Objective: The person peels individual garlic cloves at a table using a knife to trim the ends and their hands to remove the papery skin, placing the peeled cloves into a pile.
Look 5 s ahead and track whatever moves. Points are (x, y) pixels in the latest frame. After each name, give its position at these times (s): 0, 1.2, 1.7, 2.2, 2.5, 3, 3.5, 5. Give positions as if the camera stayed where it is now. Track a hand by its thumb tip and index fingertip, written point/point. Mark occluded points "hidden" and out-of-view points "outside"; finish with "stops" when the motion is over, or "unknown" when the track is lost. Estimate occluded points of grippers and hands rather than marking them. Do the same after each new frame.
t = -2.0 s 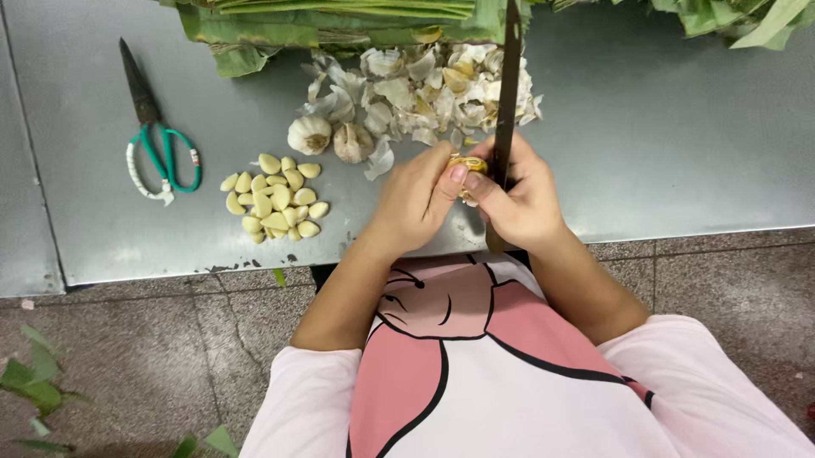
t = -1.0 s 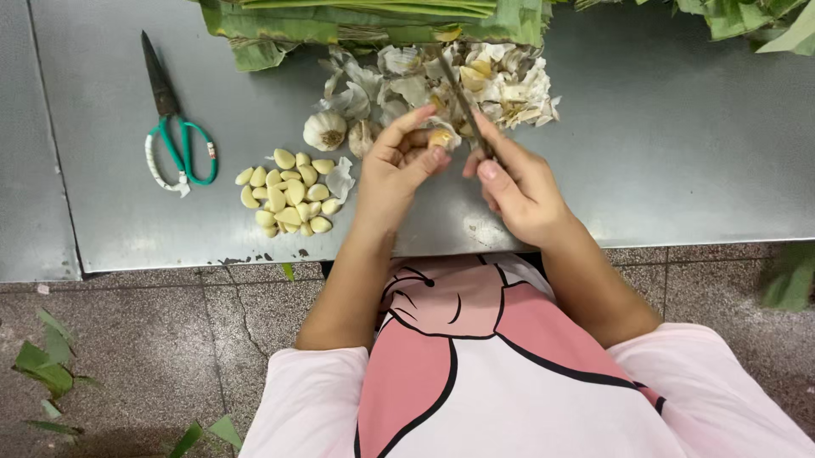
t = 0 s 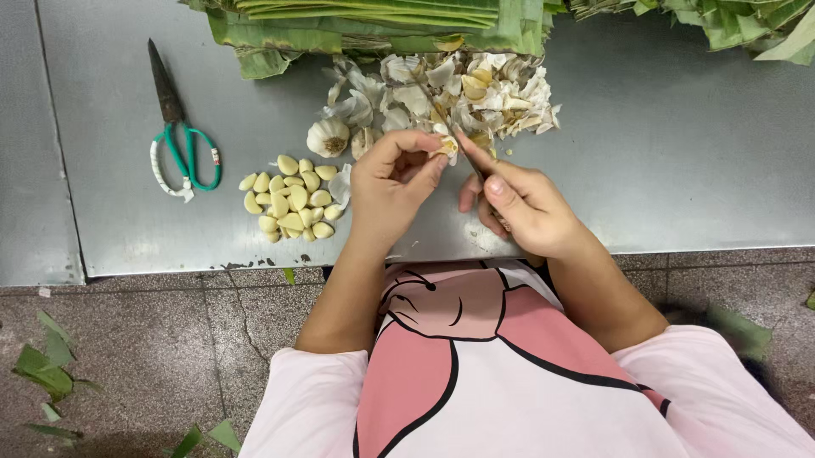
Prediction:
long knife with wooden handle: (466, 153) (523, 116) (488, 145) (484, 148) (531, 119) (463, 149) (503, 122) (541, 122)
garlic clove: (446, 145) (438, 123) (466, 128) (458, 128) (440, 123) (449, 118) (469, 109) hidden
left hand: (443, 163)/(436, 145) (435, 135)/(425, 113) (463, 147)/(458, 120) (458, 142)/(462, 113) (431, 123)/(439, 98) (437, 125)/(443, 116) (447, 140)/(443, 101) (370, 193)/(361, 196)
right hand: (492, 181)/(462, 138) (526, 122)/(530, 83) (502, 156)/(472, 121) (494, 159)/(474, 123) (538, 123)/(529, 78) (474, 170)/(472, 117) (509, 136)/(501, 91) (552, 114)/(537, 78)

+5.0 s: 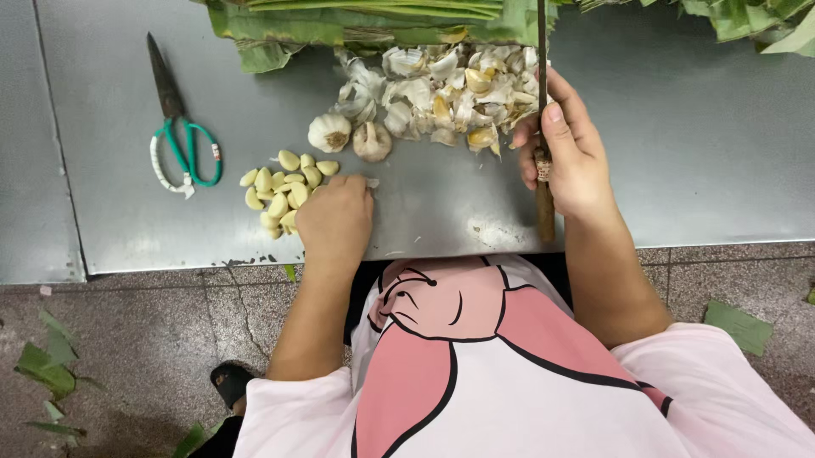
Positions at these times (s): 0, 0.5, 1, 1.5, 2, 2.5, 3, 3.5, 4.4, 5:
long knife with wooden handle: (542, 114) (547, 115) (536, 118) (508, 124) (581, 152) (541, 146) (478, 137) (471, 138) (494, 125) (478, 131)
plump garlic clove: (481, 137) (481, 137) (469, 124) (457, 111) (558, 116) (513, 112) (445, 120) (447, 125) (466, 114) (456, 114)
left hand: (368, 188)/(359, 191) (452, 123)/(452, 84) (483, 150)/(499, 130) (467, 95)/(476, 99) (564, 119)/(568, 97) (522, 122)/(525, 101) (458, 129)/(458, 113) (457, 135)/(451, 120) (478, 124)/(466, 92) (471, 127)/(425, 57)
right hand: (553, 106)/(538, 69) (560, 109)/(545, 70) (546, 114)/(524, 89) (518, 130)/(493, 108) (588, 161)/(585, 118) (545, 149)/(540, 105) (493, 160)/(474, 115) (485, 166)/(475, 116) (508, 139)/(486, 99) (481, 153)/(478, 103)

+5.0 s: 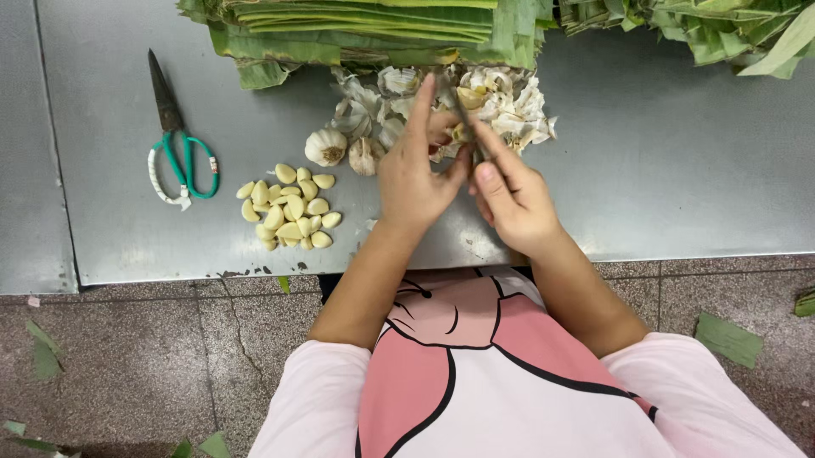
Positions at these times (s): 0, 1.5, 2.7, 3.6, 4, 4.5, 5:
long knife with wooden handle: (476, 148) (500, 132) (474, 154) (479, 157) (486, 155) (506, 135) (499, 137)
plump garlic clove: (458, 132) (444, 127) (449, 128) (457, 139) (462, 141) (452, 136) (471, 121)
left hand: (470, 144)/(428, 78) (448, 144)/(369, 77) (438, 133)/(445, 109) (451, 155)/(452, 118) (456, 160)/(457, 124) (444, 145)/(448, 108) (454, 146)/(448, 97)
right hand: (479, 169)/(477, 122) (514, 138)/(494, 104) (481, 176)/(473, 127) (487, 175)/(473, 129) (503, 169)/(477, 132) (524, 146)/(494, 117) (521, 145)/(487, 119)

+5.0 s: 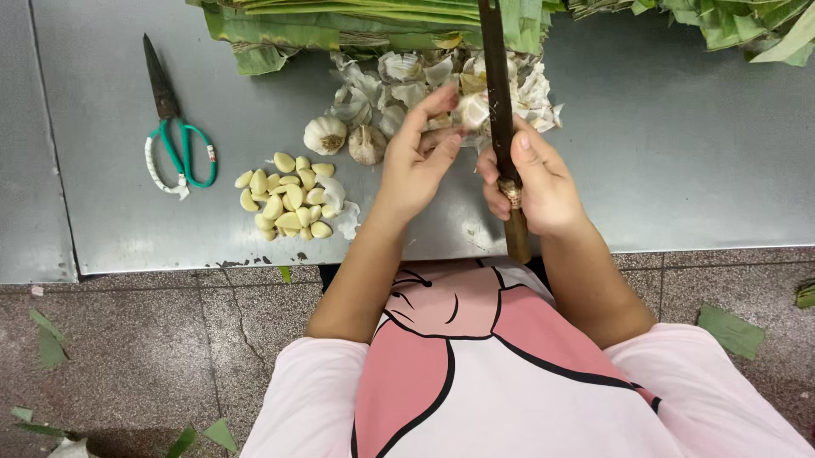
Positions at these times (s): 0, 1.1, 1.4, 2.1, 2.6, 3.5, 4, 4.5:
long knife with wooden handle: (502, 127) (511, 119) (477, 146) (521, 115) (519, 119) (540, 118) (472, 169) (445, 240)
plump garlic clove: (472, 111) (454, 128) (454, 122) (371, 146) hidden hidden hidden hidden
brownish garlic bulb: (367, 144) (367, 144) (367, 144) (367, 144) (367, 144) (367, 144) (372, 142) (336, 132)
left hand: (455, 137)/(449, 86) (461, 142)/(450, 116) (459, 141)/(451, 106) (377, 166)/(366, 137) (314, 194)/(294, 168) (492, 87)/(475, 47) (387, 155)/(363, 114) (311, 129)/(323, 103)
right hand: (525, 135)/(489, 108) (513, 132)/(530, 77) (487, 162)/(471, 117) (529, 117)/(514, 82) (527, 114)/(525, 70) (549, 124)/(525, 98) (478, 178)/(459, 180) (452, 246)/(461, 239)

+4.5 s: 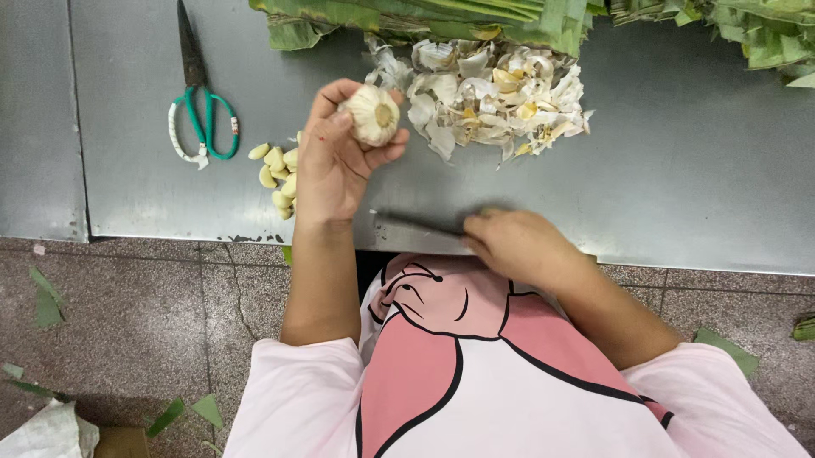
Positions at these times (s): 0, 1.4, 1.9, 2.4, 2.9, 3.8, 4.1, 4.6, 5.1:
long knife with wooden handle: (461, 237) (457, 201) (466, 197) (472, 196) (533, 147) (539, 133) (524, 156) (510, 160) (505, 168)
brownish garlic bulb: (371, 116) (439, 153) (449, 156) (456, 156) (490, 146) (482, 189) stops
small garlic clove: hidden hidden hidden hidden hidden (477, 148) (474, 143) (485, 147) (500, 146)
left hand: (345, 109)/(358, 86) (397, 123)/(444, 133) (434, 106)/(473, 131) (417, 126)/(463, 137) (474, 146)/(472, 118) (493, 167)/(484, 137) (487, 163)/(484, 131) (493, 165)/(488, 125) (491, 172)/(490, 145)
right hand: (467, 243)/(477, 238) (452, 219)/(476, 136) (466, 216)/(487, 131) (471, 215)/(484, 142) (564, 152)/(516, 221) (537, 153)/(505, 132) (550, 184)/(501, 137) (526, 194)/(507, 131) (523, 202)/(516, 129)

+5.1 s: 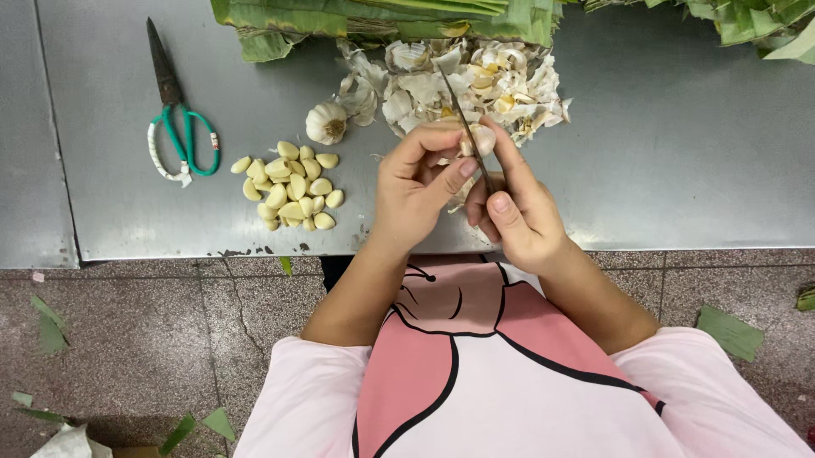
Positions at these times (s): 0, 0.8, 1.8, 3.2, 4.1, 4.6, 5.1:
long knife with wooden handle: (480, 163) (463, 154) (522, 134) (493, 146) (510, 146) (503, 137) (514, 142)
small garlic clove: (474, 141) (438, 166) (439, 131) (468, 133) (466, 126) (475, 128) (463, 120)
left hand: (468, 168)/(464, 141) (431, 123)/(455, 110) (449, 152)/(435, 132) (460, 138)/(463, 124) (472, 143)/(464, 109) (472, 142)/(470, 114) (455, 131)/(455, 111)
right hand: (499, 196)/(489, 122) (483, 190)/(482, 125) (544, 136)/(505, 106) (508, 163)/(482, 126) (514, 168)/(504, 116) (523, 153)/(493, 119) (515, 157)/(506, 104)

